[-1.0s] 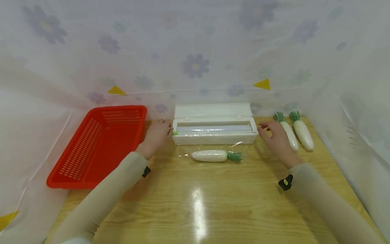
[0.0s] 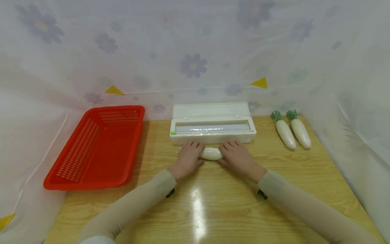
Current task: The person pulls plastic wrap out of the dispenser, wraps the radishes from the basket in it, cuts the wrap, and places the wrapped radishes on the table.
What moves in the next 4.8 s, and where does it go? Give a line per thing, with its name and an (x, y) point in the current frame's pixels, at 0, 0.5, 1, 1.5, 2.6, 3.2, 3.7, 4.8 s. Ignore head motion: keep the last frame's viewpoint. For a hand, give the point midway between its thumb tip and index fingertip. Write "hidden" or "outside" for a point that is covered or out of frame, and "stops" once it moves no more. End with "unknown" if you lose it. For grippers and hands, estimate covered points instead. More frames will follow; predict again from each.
white radish with green leaves: (211, 154) (210, 154) (211, 154) (212, 154) (213, 141) (214, 167) (213, 163) (211, 154)
sheet of clear plastic wrap: (211, 148) (211, 148) (211, 148) (212, 149) (212, 135) (214, 165) (213, 162) (211, 154)
left hand: (206, 154) (203, 151) (203, 153) (204, 154) (205, 140) (208, 168) (209, 165) (204, 154)
right hand: (221, 155) (218, 157) (218, 155) (220, 155) (223, 143) (222, 166) (222, 166) (223, 157)

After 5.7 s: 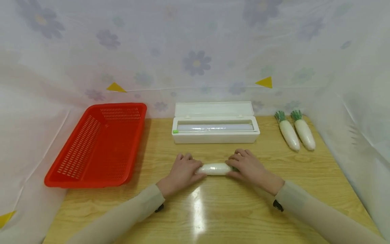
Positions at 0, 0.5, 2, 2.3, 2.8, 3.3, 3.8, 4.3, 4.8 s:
white radish with green leaves: (216, 169) (215, 164) (215, 161) (215, 159) (217, 171) (218, 166) stops
sheet of clear plastic wrap: (216, 169) (215, 164) (215, 161) (215, 159) (217, 171) (218, 166) stops
left hand: (206, 172) (207, 166) (206, 162) (205, 161) (204, 173) (205, 168) (203, 162) (204, 163) (197, 163)
right hand: (228, 169) (225, 165) (227, 162) (226, 159) (228, 166) (230, 165) (227, 161) stops

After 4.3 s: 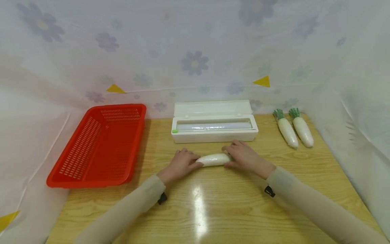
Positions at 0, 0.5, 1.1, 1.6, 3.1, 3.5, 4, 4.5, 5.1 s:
left hand: (204, 162) (196, 162) (196, 159) (202, 156) (206, 156) (198, 155) (198, 154) (198, 154) (201, 154)
right hand: (225, 158) (227, 160) (228, 160) (228, 159) (229, 154) (240, 155) (243, 153) (240, 150) (236, 153)

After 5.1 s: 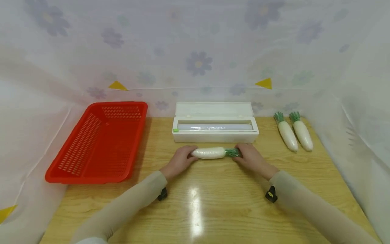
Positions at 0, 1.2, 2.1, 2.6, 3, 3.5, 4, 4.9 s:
white radish with green leaves: (213, 153) (218, 170) (226, 175) (225, 175) (226, 174) (227, 171) (236, 159) (270, 130)
sheet of clear plastic wrap: (213, 153) (218, 170) (226, 175) (225, 175) (226, 174) (227, 171) (236, 159) (270, 130)
left hand: (202, 154) (206, 180) (228, 197) (214, 191) (200, 176) (196, 170) (191, 165) (184, 162)
right hand: (236, 155) (240, 157) (234, 175) (230, 183) (230, 181) (233, 182) (245, 169) (275, 139)

